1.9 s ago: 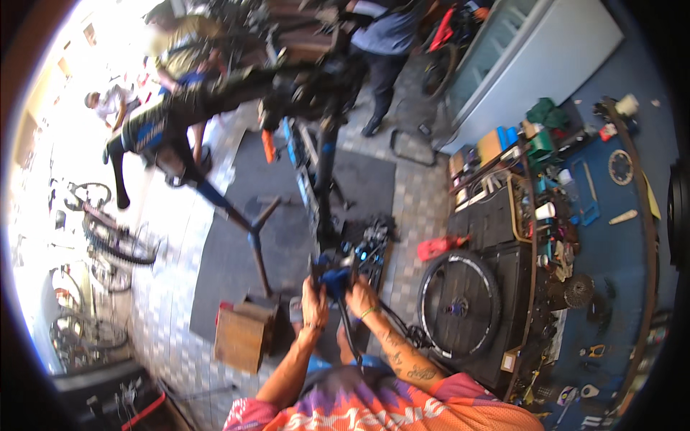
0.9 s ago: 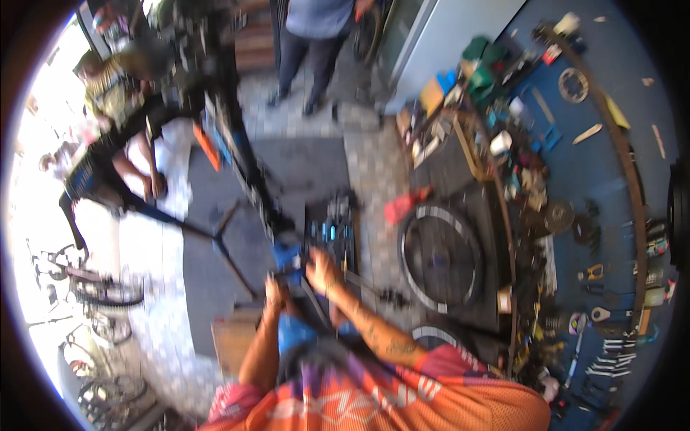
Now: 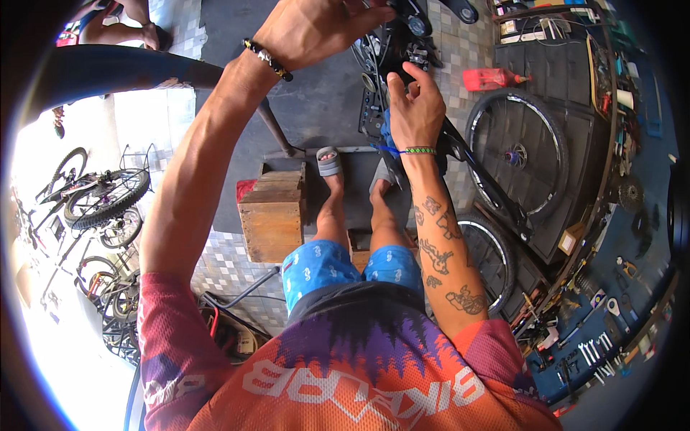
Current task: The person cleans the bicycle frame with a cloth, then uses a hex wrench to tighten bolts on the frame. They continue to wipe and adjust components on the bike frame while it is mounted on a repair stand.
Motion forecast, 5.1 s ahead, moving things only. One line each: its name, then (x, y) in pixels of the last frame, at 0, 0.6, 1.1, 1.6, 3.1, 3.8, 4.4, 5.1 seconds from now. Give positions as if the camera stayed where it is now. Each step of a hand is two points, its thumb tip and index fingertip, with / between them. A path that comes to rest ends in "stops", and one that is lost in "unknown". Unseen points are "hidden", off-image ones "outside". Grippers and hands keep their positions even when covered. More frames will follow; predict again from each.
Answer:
left hand: (387, 11)/outside (397, 20)/outside (395, 17)/outside (398, 9)/outside (398, 17)/outside (404, 43)/(418, 33) (404, 37)/(425, 39) (354, 139)/(364, 113)
right hand: (392, 72)/(405, 66) (390, 71)/(403, 66) (385, 72)/(398, 66) (386, 71)/(399, 66) (386, 72)/(400, 65) (389, 77)/(398, 62) (388, 76)/(398, 64) (453, 84)/(449, 73)

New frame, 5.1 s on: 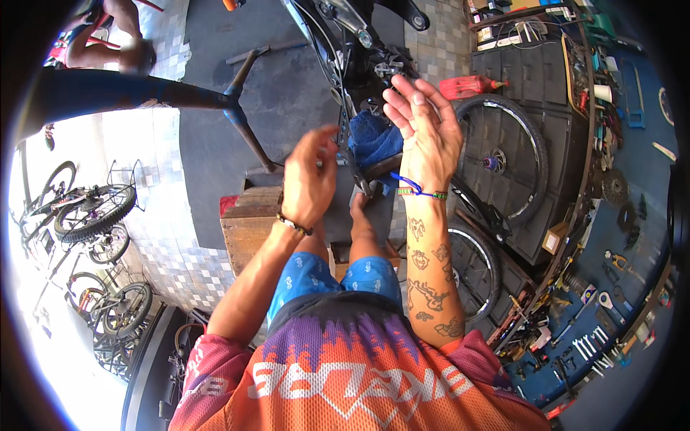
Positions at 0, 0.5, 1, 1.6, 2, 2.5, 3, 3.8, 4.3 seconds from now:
black bicycle seat stay assembly: (448, 194) (410, 191) (411, 207) (433, 209) (442, 213) (445, 184) (440, 175) (398, 164) (355, 160)
left hand: (326, 152)/(335, 127) (360, 172)/(349, 151) (341, 175)/(330, 167) (336, 149)/(312, 146) (329, 117)/(297, 108) (340, 100)/(306, 88) (370, 96)/(338, 91) (278, 79)/(271, 98) (248, 75)/(240, 91)
right hand: (417, 93)/(415, 83) (462, 194)/(455, 181) (486, 233)/(482, 225) (529, 205)/(523, 195) (532, 196)/(526, 187) (537, 177)/(531, 160) (509, 143)/(499, 129) (559, 191)/(554, 188) (577, 198)/(579, 195)

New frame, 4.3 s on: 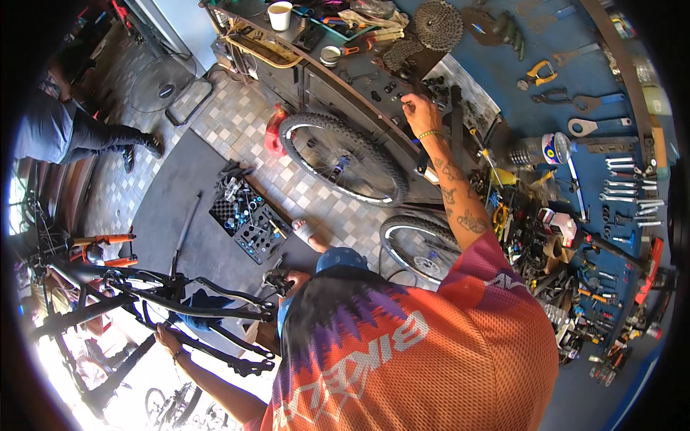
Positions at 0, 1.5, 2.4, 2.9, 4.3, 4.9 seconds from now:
black bicycle seat stay assembly: (199, 323) (212, 313) (203, 313) (205, 312) (221, 308) (207, 317)
small silver washer: hidden hidden (156, 326) (158, 338) (179, 323) (178, 316)
small silver washer: hidden hidden (154, 324) (157, 336) (179, 321) (177, 315)
left hand: (156, 317)/(162, 321) (168, 319)/(172, 321) (177, 311)/(173, 309) (178, 309)/(173, 307) (191, 305)/(186, 309) (184, 314)/(173, 318)
right hand: (406, 106)/(405, 99) (310, 104)/(315, 97) (156, 325)/(152, 320) (158, 336)/(152, 333) (180, 323)/(176, 318) (178, 316)/(175, 311)

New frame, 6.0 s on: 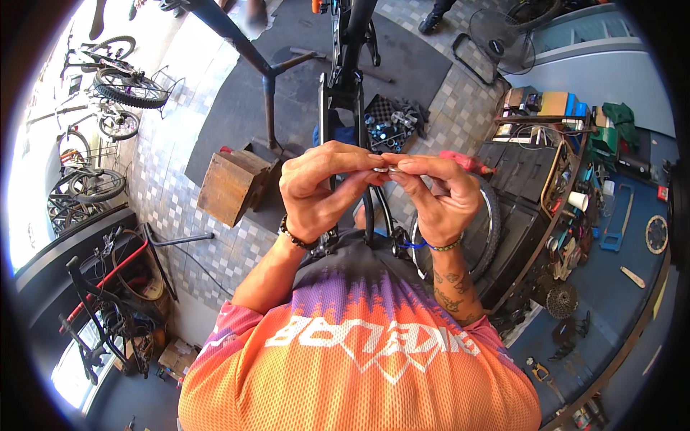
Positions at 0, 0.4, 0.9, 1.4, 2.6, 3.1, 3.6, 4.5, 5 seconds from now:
small silver washer: (381, 170) (382, 173) (382, 174) (383, 175) (370, 163) (372, 163) (375, 164) (335, 108) (322, 87)
left hand: (363, 171)/(371, 160) (369, 175)/(375, 165) (375, 182)/(375, 164) (371, 178)/(375, 165) (365, 168)/(368, 158) (367, 169)/(370, 159) (370, 169)/(372, 161) (333, 107)/(334, 110) (321, 91)/(317, 92)
right hand: (395, 172)/(403, 163) (396, 177)/(404, 167) (397, 177)/(406, 167) (397, 178)/(406, 168) (390, 180)/(400, 150) (392, 182)/(401, 157) (394, 182)/(403, 161) (384, 151)/(391, 145) (373, 134)/(373, 137)

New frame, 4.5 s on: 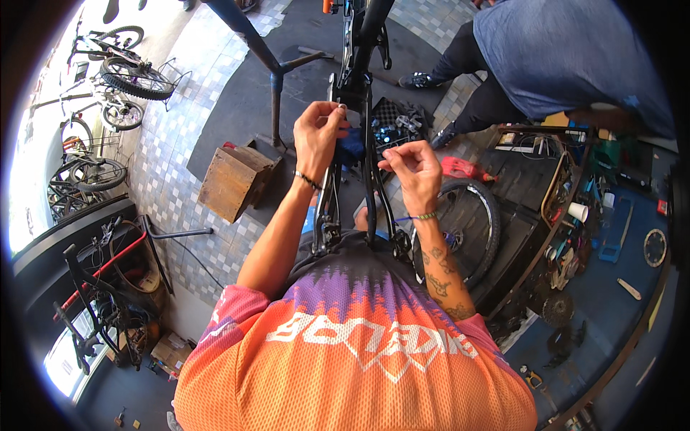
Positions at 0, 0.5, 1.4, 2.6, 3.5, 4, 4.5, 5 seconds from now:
black bicycle seat stay assembly: (350, 172) (350, 172) (358, 163) (350, 162) (383, 142) (380, 145) (406, 155) (409, 158)
small silver washer: (343, 108) (330, 87) hidden hidden hidden hidden hidden hidden
left hand: (341, 107)/(342, 110) (329, 91)/(325, 92) (349, 105)/(341, 104) (343, 64)/(338, 64) (329, 11)/(331, 14) (335, 33)/(336, 38) (335, 37)/(335, 42) (333, 36)/(332, 42)
right hand: (390, 153)/(398, 147) (379, 137)/(379, 139) (368, 155)/(367, 158) (381, 152)/(377, 155) (380, 156)/(374, 160) (384, 153)/(377, 158) (408, 146)/(398, 144) (406, 150)/(396, 153)

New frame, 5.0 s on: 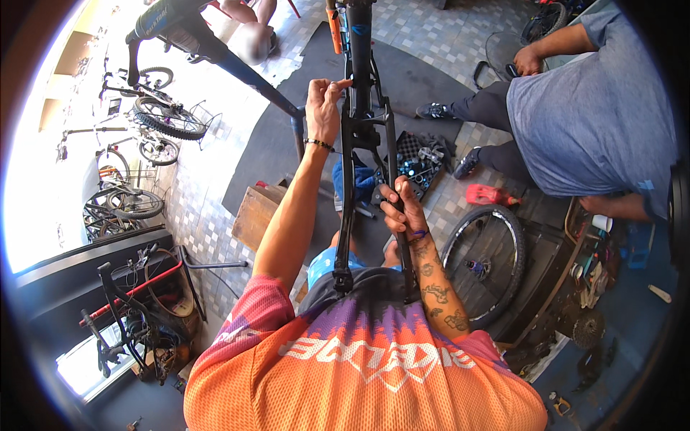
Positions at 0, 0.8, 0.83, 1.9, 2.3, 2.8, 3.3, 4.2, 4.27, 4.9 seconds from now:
left hand: (332, 82)/(333, 87) (336, 83)/(336, 86) (337, 84)/(336, 87) (343, 99)/(344, 99) (342, 103)/(343, 99) (343, 104)/(345, 101) (339, 104)/(339, 102) (379, 104)/(369, 102) (379, 104)/(367, 101) (378, 102)/(357, 84)

